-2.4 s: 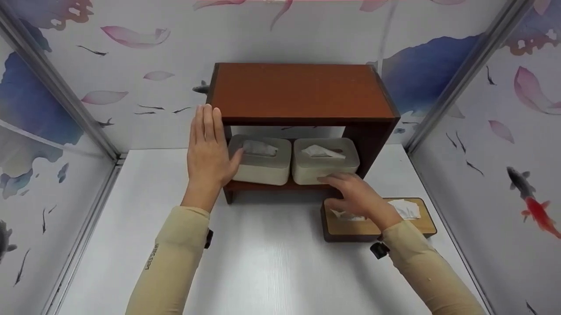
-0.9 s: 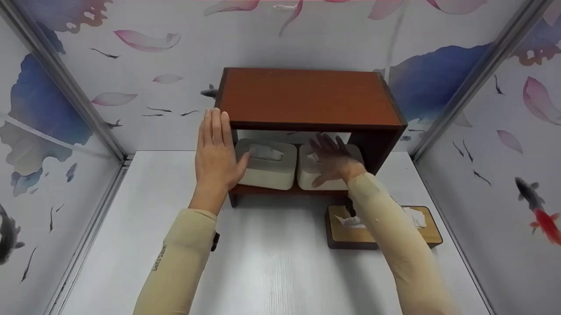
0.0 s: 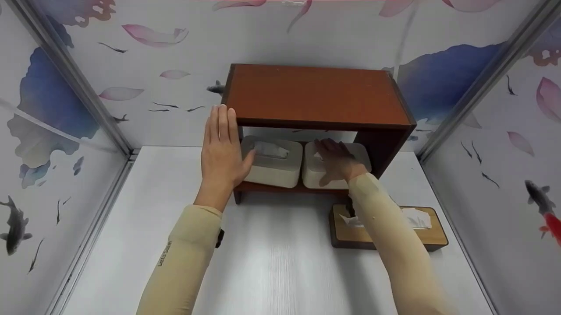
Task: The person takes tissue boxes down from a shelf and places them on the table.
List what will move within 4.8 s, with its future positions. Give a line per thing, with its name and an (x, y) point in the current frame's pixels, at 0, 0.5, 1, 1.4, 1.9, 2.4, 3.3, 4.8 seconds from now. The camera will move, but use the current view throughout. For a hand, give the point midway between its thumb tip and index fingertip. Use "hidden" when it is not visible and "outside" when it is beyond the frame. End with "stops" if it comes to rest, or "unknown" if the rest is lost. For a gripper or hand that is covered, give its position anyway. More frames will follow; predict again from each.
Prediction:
cream tissue box with orange-edged slot: (336, 164) (336, 164) (337, 164) (340, 168) (339, 181) (338, 202) (328, 243) (357, 270)
right hand: (320, 163) (321, 163) (321, 164) (323, 168) (322, 182) (320, 202) (308, 241) (337, 268)

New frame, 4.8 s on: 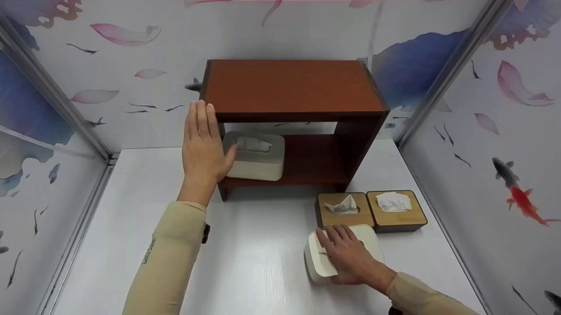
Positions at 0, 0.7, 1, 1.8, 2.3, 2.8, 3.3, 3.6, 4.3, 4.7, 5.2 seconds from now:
cream tissue box with orange-edged slot: (344, 253) (373, 250) (384, 249) (411, 245) stops
right hand: (324, 254) (356, 251) (367, 250) (394, 243) (397, 242) (390, 239) (364, 228) (347, 221) (321, 205) (308, 194) (291, 179)

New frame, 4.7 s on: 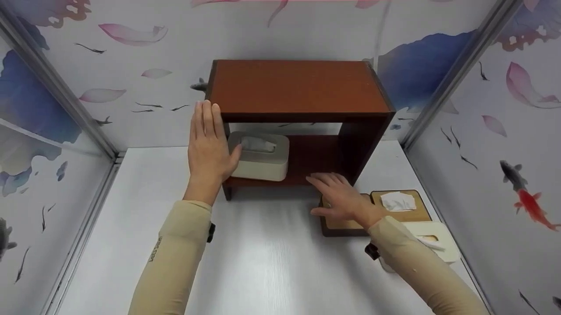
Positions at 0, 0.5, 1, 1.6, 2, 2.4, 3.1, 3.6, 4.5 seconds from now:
cream tissue box with white tissue: (259, 156) (259, 156) (259, 156) (257, 155) (258, 155) (259, 156) (259, 156) (259, 156) (270, 161)
right hand: (312, 195) (295, 179) (274, 164) (261, 153) (258, 152) (259, 153) (258, 154) (258, 154) (272, 159)

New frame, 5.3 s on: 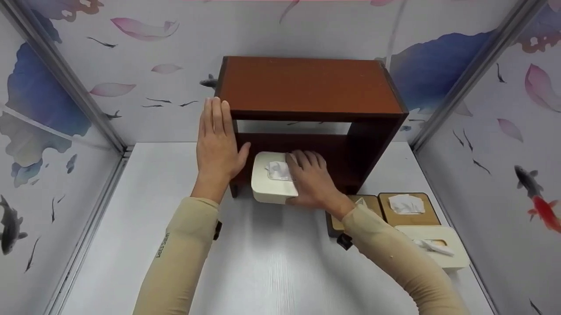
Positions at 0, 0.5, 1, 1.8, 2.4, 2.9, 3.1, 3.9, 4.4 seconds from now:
cream tissue box with white tissue: (286, 178) (294, 198) (299, 222) (313, 253) (335, 258) (351, 257) (356, 256) (362, 252) (361, 252)
right hand: (291, 178) (297, 199) (300, 223) (312, 252) (333, 258) (350, 258) (355, 256) (359, 252) (359, 251)

